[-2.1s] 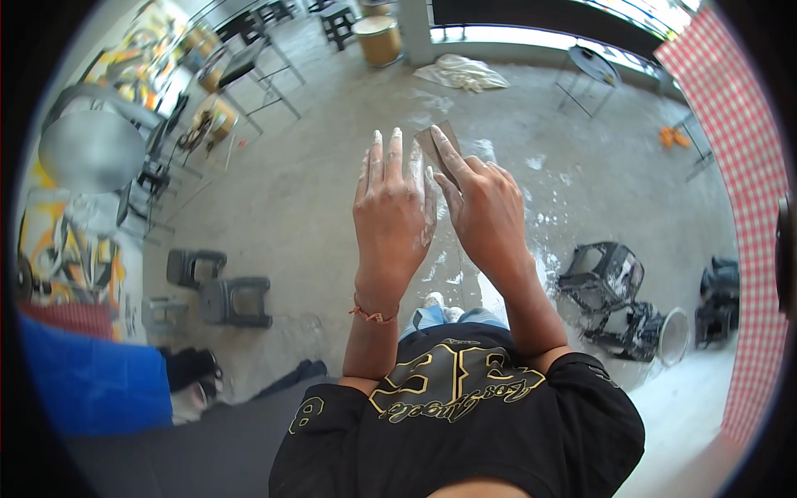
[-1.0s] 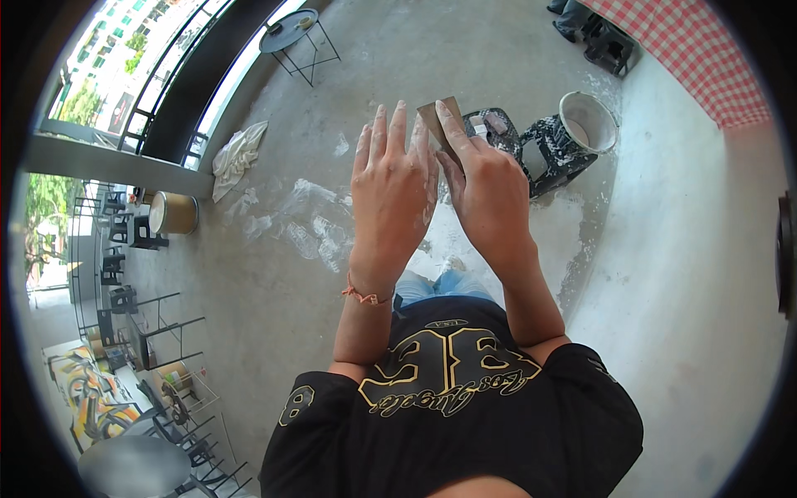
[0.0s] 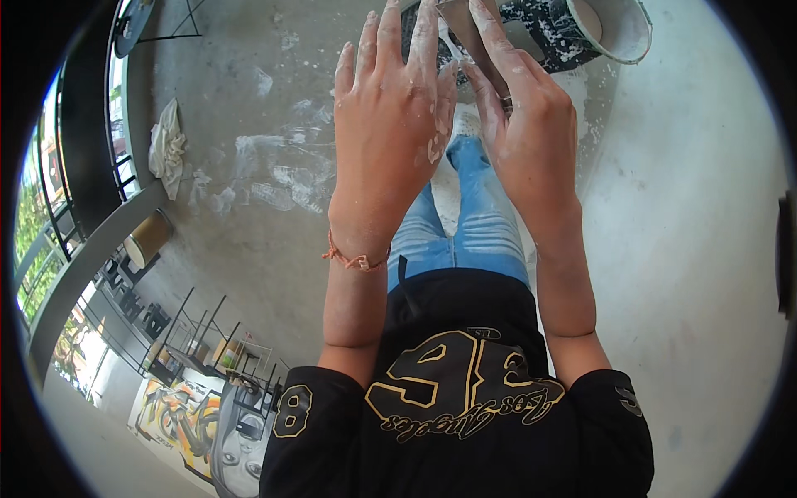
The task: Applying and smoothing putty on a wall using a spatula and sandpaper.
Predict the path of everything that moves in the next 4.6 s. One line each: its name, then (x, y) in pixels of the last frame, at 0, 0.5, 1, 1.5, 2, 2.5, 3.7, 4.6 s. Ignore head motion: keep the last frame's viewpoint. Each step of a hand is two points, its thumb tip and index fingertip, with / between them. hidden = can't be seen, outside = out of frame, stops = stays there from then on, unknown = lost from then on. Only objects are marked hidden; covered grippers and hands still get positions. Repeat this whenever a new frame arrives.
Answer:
metal putty spatula with wooden handle: (471, 35) (511, 97) (495, 87) (531, 52) (583, 43) (567, 56) (581, 49) (613, 33)
left hand: (455, 68)/(426, 6) (506, 191)/(490, 95) (461, 107)/(426, 6) (540, 10)/outside outside (584, 8)/outside outside outside
right hand: (479, 76)/(476, 5) (529, 176)/(550, 70) (546, 126)/(527, 20) (595, 35)/outside unknown

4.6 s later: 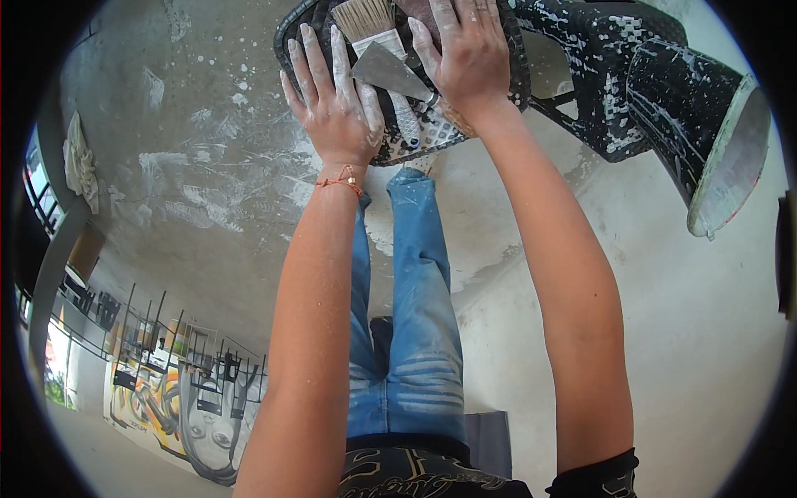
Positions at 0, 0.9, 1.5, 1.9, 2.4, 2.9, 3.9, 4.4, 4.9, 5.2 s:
folded sheet of sandpaper: (423, 15) (423, 15) (423, 15) (423, 15) (423, 15) outside outside outside outside (739, 227)
left hand: (362, 79)/(344, 30) (379, 69)/(357, 21) (384, 61)/(363, 14) (385, 55)/(364, 8) (391, 51)/(371, 5) (396, 45)/(373, 2) (398, 38)/outside outside (439, 31)/outside (564, 151)/(650, 94)

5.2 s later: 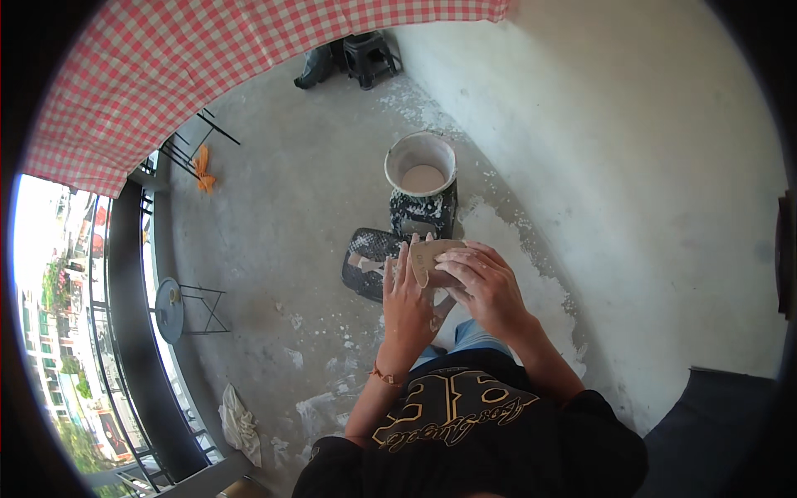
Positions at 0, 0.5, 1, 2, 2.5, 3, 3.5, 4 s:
folded sheet of sandpaper: (432, 261) (590, 234) (653, 332) (704, 303) (749, 301) hidden hidden hidden
left hand: (454, 295)/(439, 246) (587, 264)/(597, 214) (640, 339)/(676, 315) (702, 305)/(727, 289) (737, 306)/(757, 280) (766, 298)/(780, 280) unknown
right hand: (452, 285)/(444, 260) (601, 259)/(609, 251) (649, 344)/(659, 340) (702, 309)/(715, 302) (744, 313)/(754, 303) unknown

